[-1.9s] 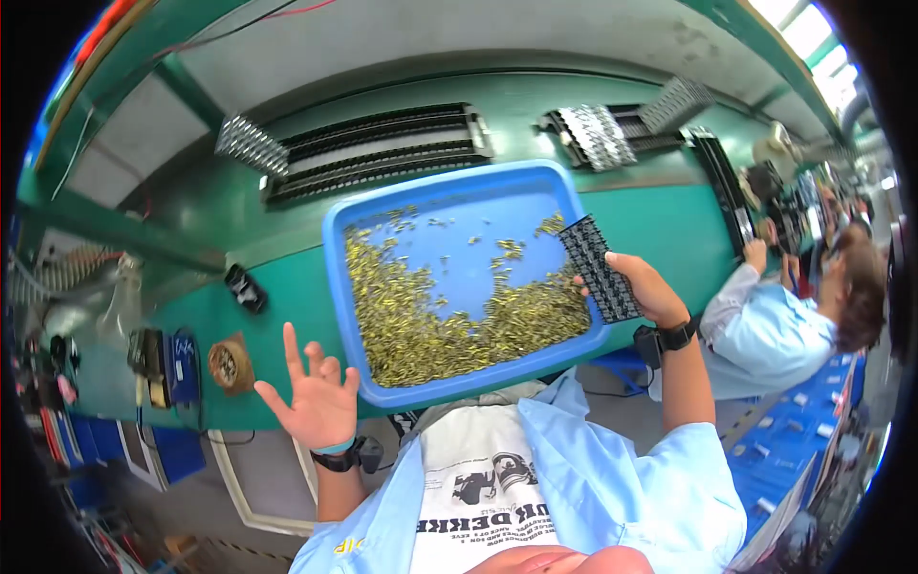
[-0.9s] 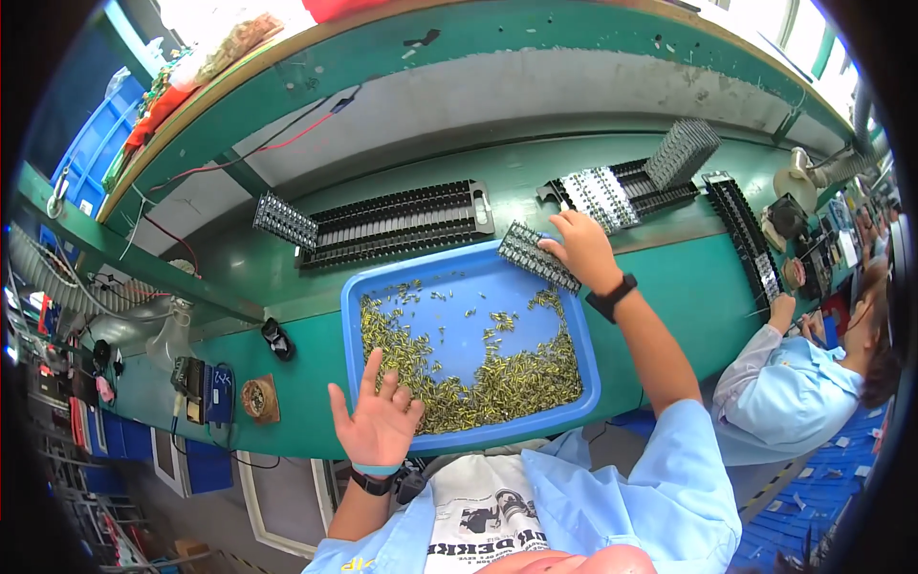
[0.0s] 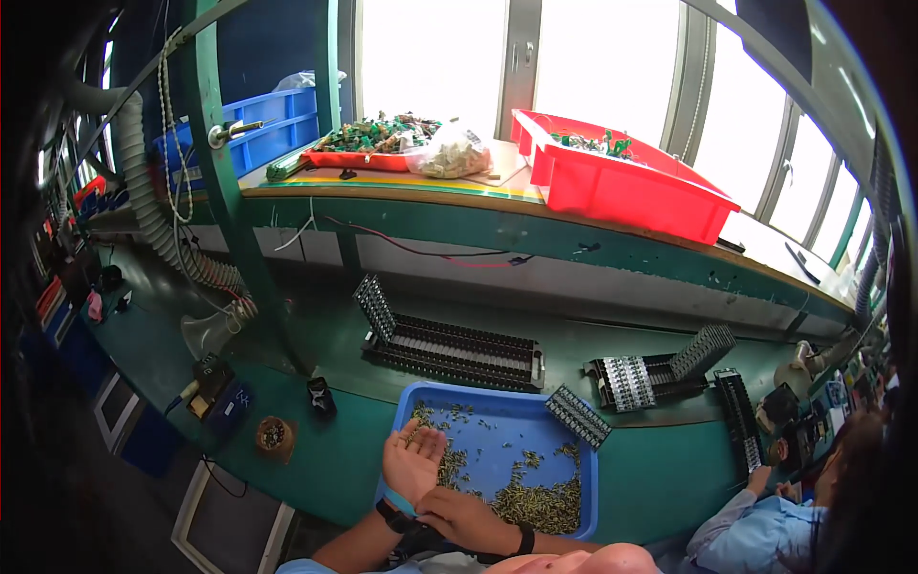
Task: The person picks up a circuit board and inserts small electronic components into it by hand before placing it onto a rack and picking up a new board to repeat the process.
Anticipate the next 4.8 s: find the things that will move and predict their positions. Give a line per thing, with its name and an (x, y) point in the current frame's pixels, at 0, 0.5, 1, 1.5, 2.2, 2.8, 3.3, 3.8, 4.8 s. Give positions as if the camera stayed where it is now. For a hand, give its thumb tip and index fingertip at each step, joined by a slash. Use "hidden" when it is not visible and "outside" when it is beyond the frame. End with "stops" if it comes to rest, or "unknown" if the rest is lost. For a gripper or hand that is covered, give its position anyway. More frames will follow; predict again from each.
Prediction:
black circuit board panel: (578, 416) (573, 411) (547, 417) (435, 447) (453, 432) (454, 452) (456, 455) stops
left hand: (391, 430)/(415, 424) (404, 425)/(434, 416) (461, 430)/(481, 427) (411, 432)/(445, 429) (430, 414)/(474, 429) (440, 441)/(479, 448) (443, 443)/(480, 449) (449, 442)/(478, 443) (448, 449)/(477, 446)
right hand: (421, 518)/(418, 506) (564, 423)/(589, 391) (557, 430)/(565, 427) (463, 486)/(465, 489) (470, 514)/(458, 511) (493, 454)/(487, 448) (496, 452)/(493, 445) (489, 453)/(487, 442) (482, 459)/(479, 439)

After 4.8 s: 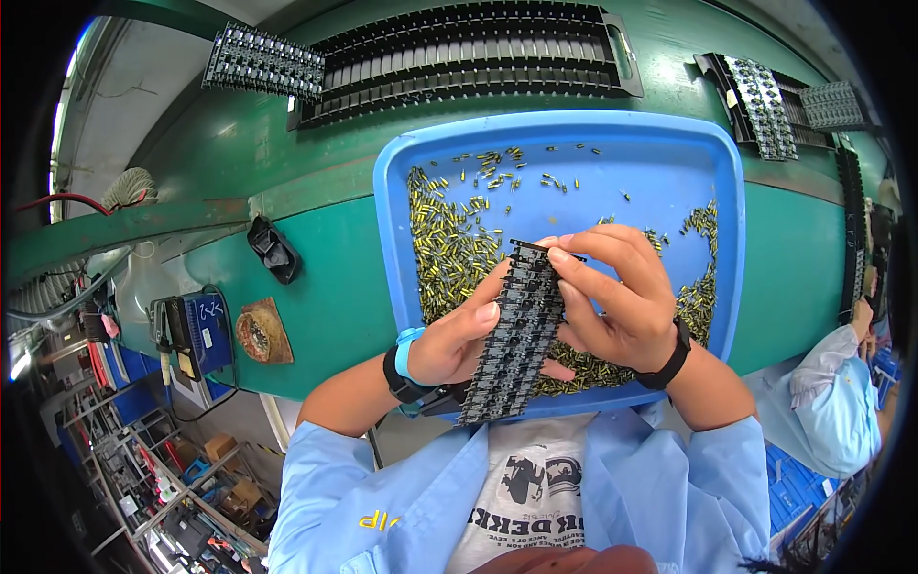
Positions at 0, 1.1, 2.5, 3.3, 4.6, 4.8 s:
black circuit board panel: (519, 331) (486, 303) (509, 314) (519, 330) (475, 300) (479, 300)
small black and yellow capacitor: hidden hidden (575, 249) (544, 279) hidden hidden
left hand: (498, 302)/(550, 246) (434, 262)/(509, 207) (474, 273)/(534, 223) (495, 305)/(549, 239) (420, 254)/(500, 207) (425, 254)/(498, 206)
right hand: (568, 282)/(558, 256) (544, 338)/(542, 338) (579, 259)/(576, 246) (560, 288)/(555, 273) (543, 366)/(534, 359) (542, 365)/(534, 361)

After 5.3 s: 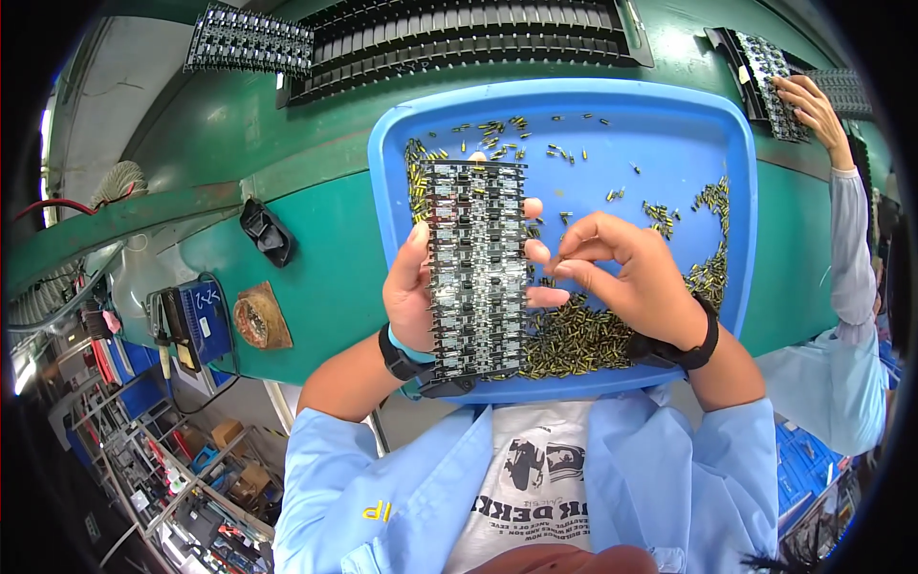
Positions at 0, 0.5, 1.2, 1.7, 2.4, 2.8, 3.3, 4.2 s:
black circuit board panel: (478, 270) (495, 275) (513, 291) (520, 302) (515, 299) (500, 285) stops
small black and yellow capacitor: (552, 271) (572, 244) (578, 240) (547, 265) hidden hidden hidden hidden
left hand: (419, 218)/(516, 192) (441, 223)/(531, 204) (477, 250)/(537, 197) (497, 269)/(550, 210) (490, 260)/(538, 209) (452, 228)/(531, 201) unknown
right hand: (569, 271)/(557, 254) (581, 253)/(569, 237) (585, 256)/(586, 236) (579, 276)/(558, 258) (566, 292)/(541, 263) (564, 277)/(558, 234) (553, 318)/(550, 320) (582, 253)/(574, 238)

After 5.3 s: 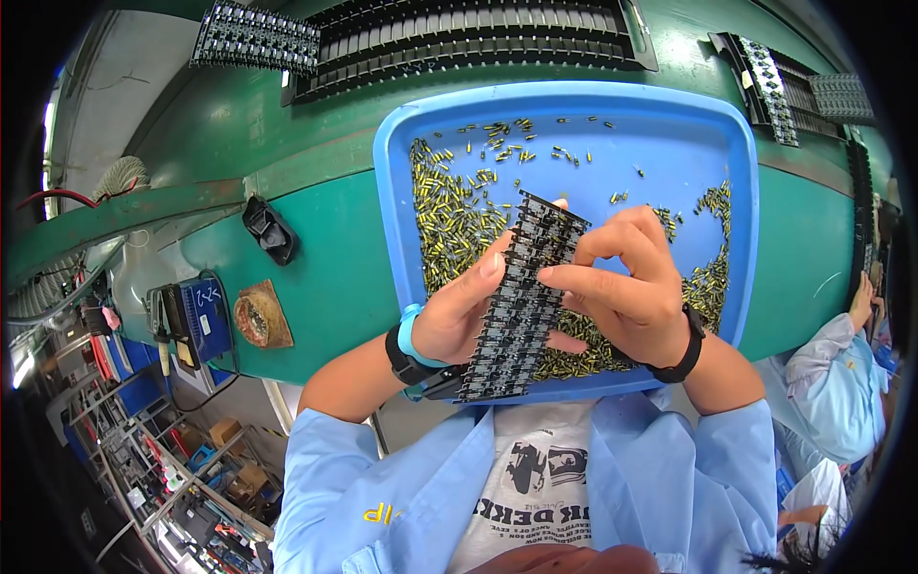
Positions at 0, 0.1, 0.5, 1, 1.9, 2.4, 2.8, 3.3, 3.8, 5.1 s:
black circuit board panel: (522, 298) (521, 298) (523, 300) (496, 288) (481, 264) (482, 263) (491, 267) (517, 282) (519, 287) (507, 279)
small black and yellow capacitor: hidden hidden hidden hidden hidden (569, 265) (573, 252) (538, 278) (531, 280) hidden
left hand: (502, 247)/(555, 213) (502, 245)/(556, 212) (504, 251)/(554, 213) (444, 228)/(507, 208) (418, 208)/(514, 187) (419, 204)/(513, 185) (431, 206)/(523, 191) (485, 234)/(525, 194) (491, 240)/(531, 193) (455, 218)/(543, 196)
right hand: (580, 290)/(549, 276) (580, 289)/(550, 275) (580, 296)/(547, 283) (548, 300)/(526, 261) (555, 344)/(548, 341) (578, 272)/(575, 260) (582, 262)/(578, 246) (564, 276)/(548, 271) (559, 279)/(541, 274) (541, 310)/(525, 276)

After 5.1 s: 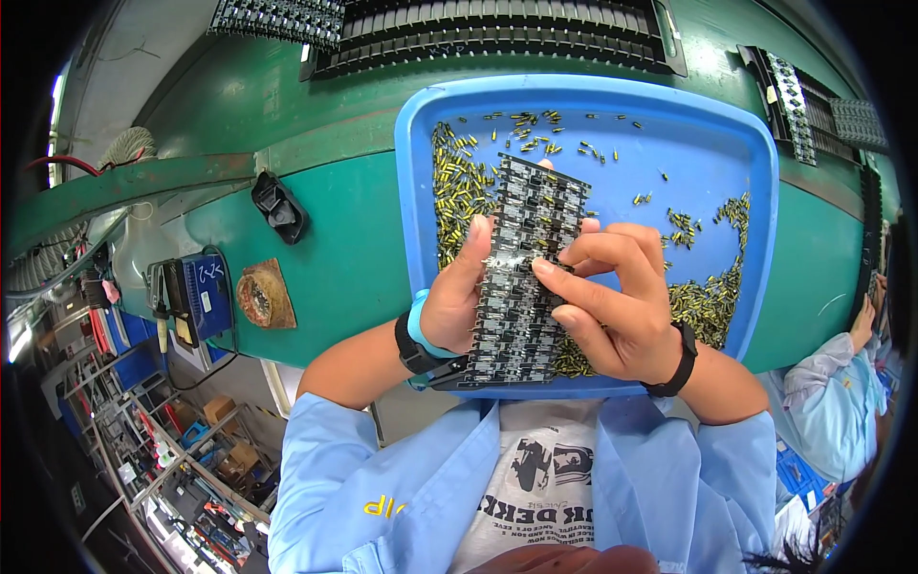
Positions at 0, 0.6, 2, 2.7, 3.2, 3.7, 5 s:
black circuit board panel: (526, 273) (497, 252) (527, 271) (537, 282) (537, 281) (522, 272) (493, 254)
small black and yellow capacitor: hidden hidden (581, 267) (549, 298) (542, 298) hidden hidden
left hand: (479, 206)/(568, 191) (428, 189)/(536, 176) (486, 213)/(557, 201) (506, 236)/(555, 189) (502, 239)/(553, 186) (475, 213)/(566, 196) (432, 191)/(523, 171)
right hand: (559, 307)/(546, 271) (569, 350)/(572, 349) (587, 278)/(588, 261) (558, 307)/(559, 290) (562, 305)/(553, 293) (556, 319)/(539, 289) (591, 269)/(576, 255)

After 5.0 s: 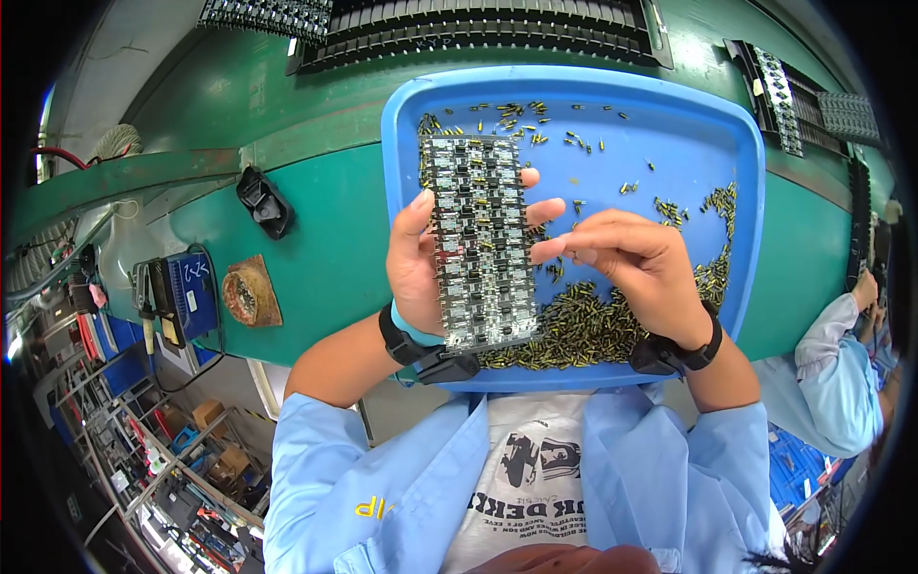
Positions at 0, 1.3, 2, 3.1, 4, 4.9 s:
black circuit board panel: (480, 244) (513, 256) (517, 261) (519, 263) (520, 262) (498, 244)
small black and yellow capacitor: (571, 253) (552, 276) (530, 291) (533, 294) (532, 296) hidden
left hand: (419, 181)/(510, 160) (468, 196)/(542, 183) (484, 213)/(537, 181) (488, 218)/(541, 180) (490, 215)/(534, 176) (441, 183)/(537, 176)
right hand: (580, 258)/(565, 244) (563, 282)/(571, 237) (548, 291)/(544, 283) (558, 290)/(544, 294) (560, 317)/(545, 302) (538, 307)/(513, 287)

